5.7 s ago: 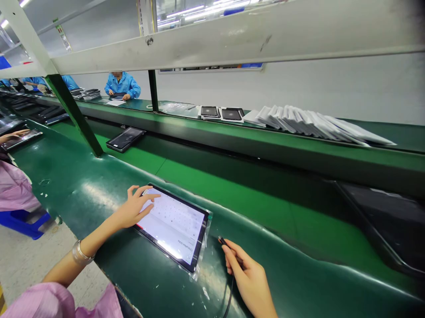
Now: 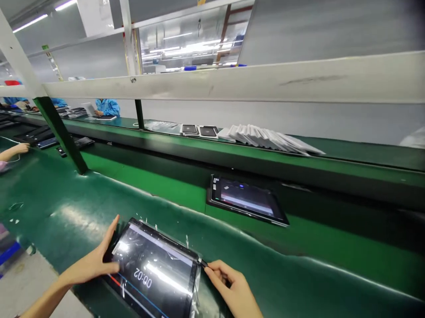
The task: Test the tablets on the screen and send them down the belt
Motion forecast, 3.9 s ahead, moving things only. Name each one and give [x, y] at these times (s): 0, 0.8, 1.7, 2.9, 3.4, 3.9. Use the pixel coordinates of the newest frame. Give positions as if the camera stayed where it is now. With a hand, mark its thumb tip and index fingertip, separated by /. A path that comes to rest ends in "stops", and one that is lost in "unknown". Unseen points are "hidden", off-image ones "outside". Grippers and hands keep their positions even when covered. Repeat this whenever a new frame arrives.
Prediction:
black tablet with protective film: [153, 272] [150, 277] [153, 281] [151, 281] [159, 279] [159, 260]
black USB cable: [205, 264] [200, 280] [199, 280] [199, 282] [216, 276] [234, 270]
left hand: [117, 278]/[118, 220] [119, 240]/[120, 219] [123, 314]/[141, 280] outside/[170, 310] outside/[173, 312] [173, 308]/[183, 286]
right hand: [205, 267]/[207, 278] [200, 281]/[206, 297] [201, 281]/[200, 295] [202, 283]/[196, 294] unknown

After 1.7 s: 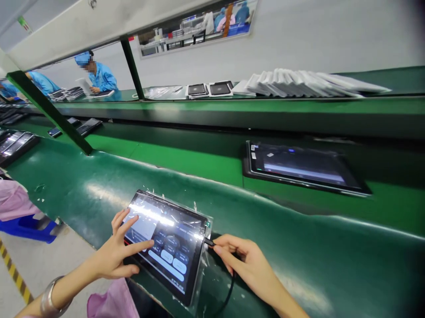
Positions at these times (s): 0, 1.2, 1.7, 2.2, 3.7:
black tablet with protective film: [165, 244] [164, 243] [172, 242] [170, 226] [174, 222]
black USB cable: [210, 243] [211, 243] [229, 238] [250, 233] [232, 221]
left hand: [139, 270]/[152, 244] [174, 285]/[183, 266] [175, 291]/[186, 267] [185, 265]/[194, 248] [165, 205]/[171, 198]

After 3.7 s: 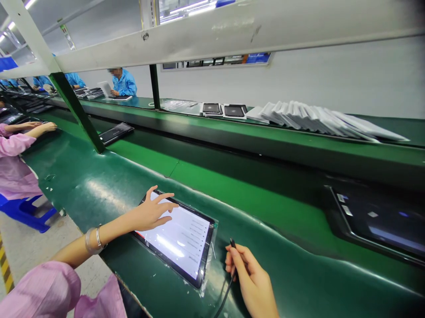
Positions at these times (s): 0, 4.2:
black tablet with protective film: [116, 133] [141, 225]
black tablet with protective film: [175, 234] [311, 203]
black USB cable: [233, 245] [215, 245]
left hand: [168, 216]/[175, 210] [105, 205]/[112, 200]
right hand: [231, 249]/[226, 253] [216, 252]/[212, 246]

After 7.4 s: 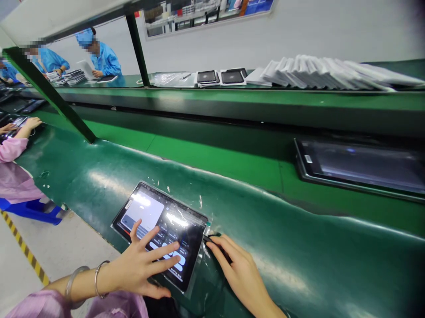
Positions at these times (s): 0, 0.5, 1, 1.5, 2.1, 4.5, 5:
black tablet with protective film: [161, 234] [162, 236] [163, 235] [163, 234] [163, 233] [183, 206] [175, 205]
black USB cable: [207, 239] [208, 240] [209, 241] [208, 240] [208, 239] hidden [192, 173]
left hand: [168, 293]/[179, 258] [168, 288]/[177, 258] [169, 289]/[178, 259] [169, 288]/[176, 258] [169, 290]/[176, 259] [162, 220]/[161, 189] [160, 218]/[152, 185]

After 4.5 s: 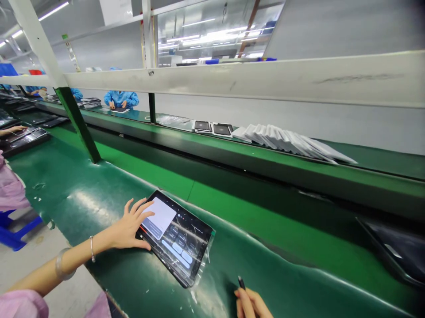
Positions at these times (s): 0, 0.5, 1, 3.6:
black tablet with protective film: [174, 236] [167, 234] [166, 233] [243, 195]
black USB cable: hidden [184, 205] [233, 237] [202, 218]
left hand: [151, 250]/[154, 217] [148, 248]/[147, 212] [148, 247]/[146, 213] [202, 248]/[203, 240]

